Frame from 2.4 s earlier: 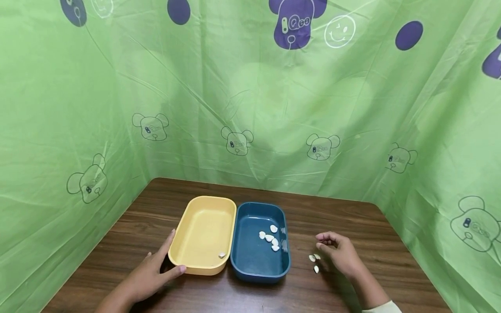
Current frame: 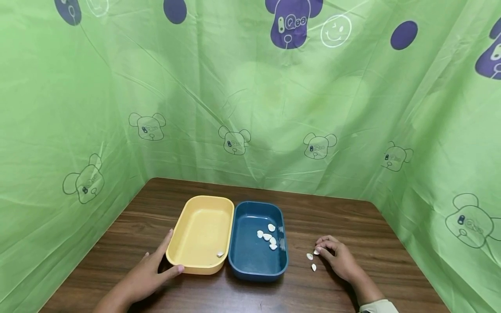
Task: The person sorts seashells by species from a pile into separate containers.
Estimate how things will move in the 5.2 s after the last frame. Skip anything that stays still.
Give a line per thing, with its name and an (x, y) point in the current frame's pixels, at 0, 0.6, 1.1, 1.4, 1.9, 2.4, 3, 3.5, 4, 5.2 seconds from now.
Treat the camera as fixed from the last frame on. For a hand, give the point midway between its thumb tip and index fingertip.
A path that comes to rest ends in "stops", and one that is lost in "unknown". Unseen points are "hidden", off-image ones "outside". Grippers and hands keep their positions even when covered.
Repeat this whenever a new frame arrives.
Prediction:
small white seashell: (316, 252) (317, 251) (319, 249) (320, 246) (319, 241) (313, 231) (299, 215) (277, 212) (250, 215) (221, 238)
right hand: (316, 252) (317, 251) (318, 250) (319, 245) (318, 238) (311, 228) (298, 212) (275, 211) (248, 216) (219, 223)

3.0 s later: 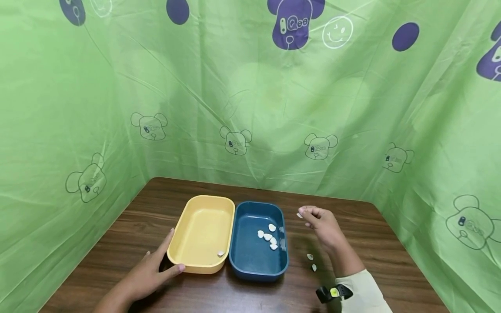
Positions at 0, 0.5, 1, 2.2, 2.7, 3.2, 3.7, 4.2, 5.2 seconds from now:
small white seashell: (300, 216) (278, 212) (251, 215) (222, 237) (221, 243) stops
right hand: (298, 212) (275, 211) (249, 216) (220, 223) (223, 219) (230, 220) (246, 218) (262, 215) (290, 224)

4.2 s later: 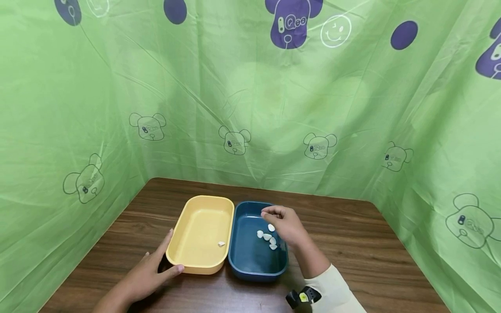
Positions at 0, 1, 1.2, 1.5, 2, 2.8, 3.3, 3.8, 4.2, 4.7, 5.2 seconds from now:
right hand: (261, 215) (289, 224) (296, 227) (304, 232) (311, 238) (310, 248) (310, 255) (308, 258) (308, 258) (309, 256) (309, 252)

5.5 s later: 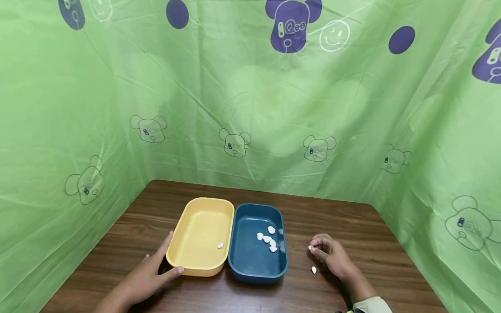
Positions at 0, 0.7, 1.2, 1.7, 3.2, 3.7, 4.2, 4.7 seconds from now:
small white seashell: (311, 248) (307, 236) (299, 227) (284, 218) (222, 225) hidden hidden hidden
right hand: (309, 250) (307, 238) (298, 227) (282, 219) (218, 227) (213, 227) (221, 223) (235, 217)

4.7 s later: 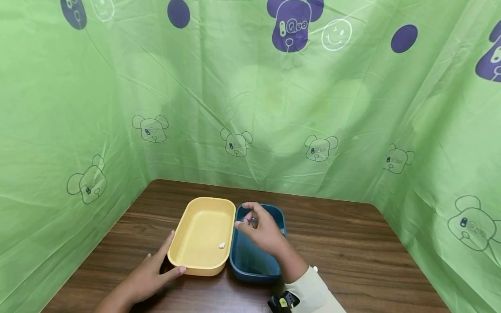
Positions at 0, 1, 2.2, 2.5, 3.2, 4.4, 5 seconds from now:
right hand: (236, 217) (271, 227) (311, 243) (313, 247) (312, 264) (313, 274) (312, 270)

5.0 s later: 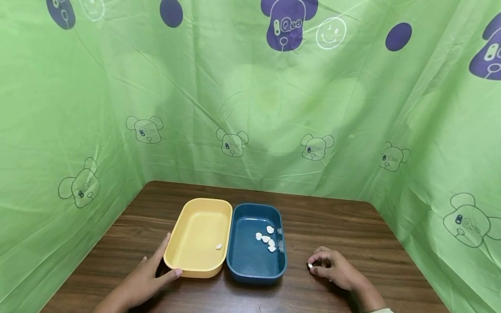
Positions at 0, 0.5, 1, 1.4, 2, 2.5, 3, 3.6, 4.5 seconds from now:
small white seashell: (310, 266) (310, 264) (309, 259) (307, 248) (295, 228) (269, 224) (250, 223) (227, 227) (221, 242)
right hand: (310, 270) (309, 268) (309, 263) (307, 251) (292, 231) (267, 226) (247, 225) (222, 231) (217, 230)

